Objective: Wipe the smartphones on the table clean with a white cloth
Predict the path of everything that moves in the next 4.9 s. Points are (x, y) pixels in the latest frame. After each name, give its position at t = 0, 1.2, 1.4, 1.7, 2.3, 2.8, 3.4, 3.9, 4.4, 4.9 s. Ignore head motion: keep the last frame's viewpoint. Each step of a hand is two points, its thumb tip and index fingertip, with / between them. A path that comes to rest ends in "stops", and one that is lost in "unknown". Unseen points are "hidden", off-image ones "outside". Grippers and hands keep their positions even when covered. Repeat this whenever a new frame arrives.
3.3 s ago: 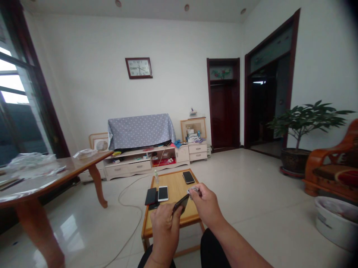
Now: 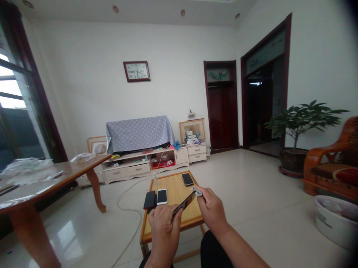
black smartphone: (184, 204) (179, 204) (182, 202) (181, 203) (176, 208) (180, 205) (179, 206) (178, 208) (177, 209) (178, 215)
small white cloth: (196, 191) (184, 203) (175, 216) (175, 216) (180, 206) (194, 194) (191, 199) (188, 201) (186, 200) (183, 210)
left hand: (180, 212)/(181, 209) (176, 211)/(178, 209) (173, 212)/(175, 215) (172, 212)/(174, 215) (175, 213)/(176, 214) (176, 214)/(178, 210) (178, 213)/(180, 210) (178, 212)/(180, 209) (178, 212)/(178, 211) (180, 215)/(181, 216)
right hand: (199, 198)/(193, 190) (188, 210)/(179, 201) (183, 215)/(174, 206) (181, 216)/(173, 208) (184, 212)/(176, 205) (197, 198)/(190, 191) (193, 206)/(185, 197) (189, 207)/(182, 198) (189, 204)/(183, 193) (186, 213)/(180, 211)

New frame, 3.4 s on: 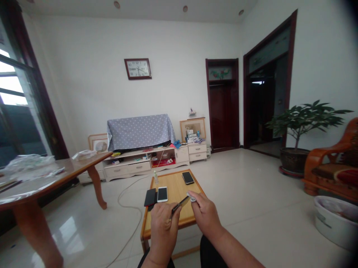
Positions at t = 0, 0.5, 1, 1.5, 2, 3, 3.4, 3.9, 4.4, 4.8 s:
black smartphone: (181, 204) (179, 206) (178, 207) (180, 212) (185, 208) (179, 208) stops
small white cloth: (192, 197) (189, 199) (187, 198) (185, 208) (191, 201) (186, 198) (185, 199) (195, 191) (185, 196) (186, 196)
right hand: (194, 204)/(186, 195) (190, 204)/(183, 196) (190, 202)/(185, 191) (187, 211)/(181, 209) (190, 203)/(186, 203) (184, 200)/(186, 201) (183, 201)/(185, 202) (192, 192)/(193, 194) (185, 198)/(185, 197) (184, 198)/(183, 201)

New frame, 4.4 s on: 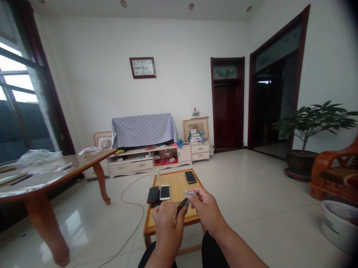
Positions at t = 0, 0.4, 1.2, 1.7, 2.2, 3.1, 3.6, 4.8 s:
black smartphone: (183, 205) (182, 206) (183, 205) (184, 204) (180, 204) (182, 201) (183, 202) (184, 195)
small white cloth: (190, 194) (190, 194) (189, 194) (193, 193) (196, 191) (192, 194) (188, 190) (194, 186)
left hand: (184, 209)/(185, 209) (183, 210)/(184, 210) (183, 208)/(184, 209) (184, 208)/(185, 207) (177, 199)/(177, 195) (176, 203)/(172, 199) (177, 212)/(174, 199) (183, 201)/(178, 195)
right hand: (189, 196)/(189, 195) (188, 196)/(188, 199) (188, 195)/(188, 199) (190, 195)/(189, 198) (195, 191)/(193, 189) (191, 193)/(189, 194) (188, 192)/(187, 193) (194, 186)/(194, 189)

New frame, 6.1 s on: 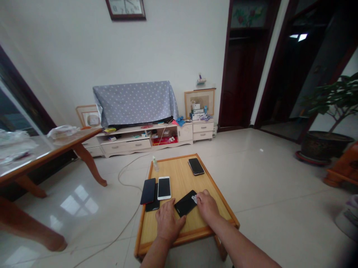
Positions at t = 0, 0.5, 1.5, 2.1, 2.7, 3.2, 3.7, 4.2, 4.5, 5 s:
small white cloth: (195, 198) (192, 201) (182, 210) (182, 209) (181, 200) (190, 191) (190, 194) (178, 203) (191, 191) (192, 193)
right hand: (199, 198)/(196, 201) (197, 217)/(191, 204) (192, 217)/(184, 209) (188, 214)/(183, 210) (188, 208)/(183, 198) (193, 202)/(188, 193) (193, 205)/(188, 195) (188, 209)/(181, 200) (193, 200)/(188, 191) (196, 206)/(190, 195)

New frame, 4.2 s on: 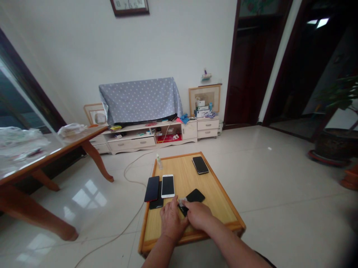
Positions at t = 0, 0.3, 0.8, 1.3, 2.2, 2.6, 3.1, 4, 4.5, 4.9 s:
small white cloth: (182, 203) (195, 190) (196, 192) (199, 195) (196, 204) (199, 192) (197, 191) (182, 209) (192, 201) (192, 200)
right hand: (192, 209)/(185, 199) (197, 200)/(192, 190) (200, 206)/(195, 195) (206, 206)/(201, 194) (206, 215)/(197, 202) (205, 202)/(199, 192) (201, 201)/(195, 192) (191, 214)/(184, 211) (200, 211)/(192, 202) (199, 211)/(193, 201)

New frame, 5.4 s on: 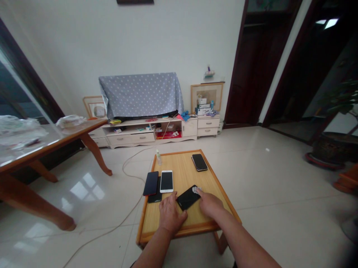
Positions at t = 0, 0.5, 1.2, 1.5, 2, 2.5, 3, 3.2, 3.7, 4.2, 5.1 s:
small white cloth: (196, 190) (188, 194) (193, 187) (181, 199) (184, 201) (193, 198) (200, 192) (183, 207) (180, 203) (186, 195) (193, 197)
right hand: (200, 203)/(194, 193) (193, 205)/(187, 195) (197, 195)/(192, 185) (191, 208)/(185, 196) (194, 211)/(188, 199) (202, 212)/(195, 197) (206, 203)/(200, 193) (194, 216)/(184, 204) (188, 212)/(181, 205) (193, 202)/(187, 192) (196, 202)/(194, 199)

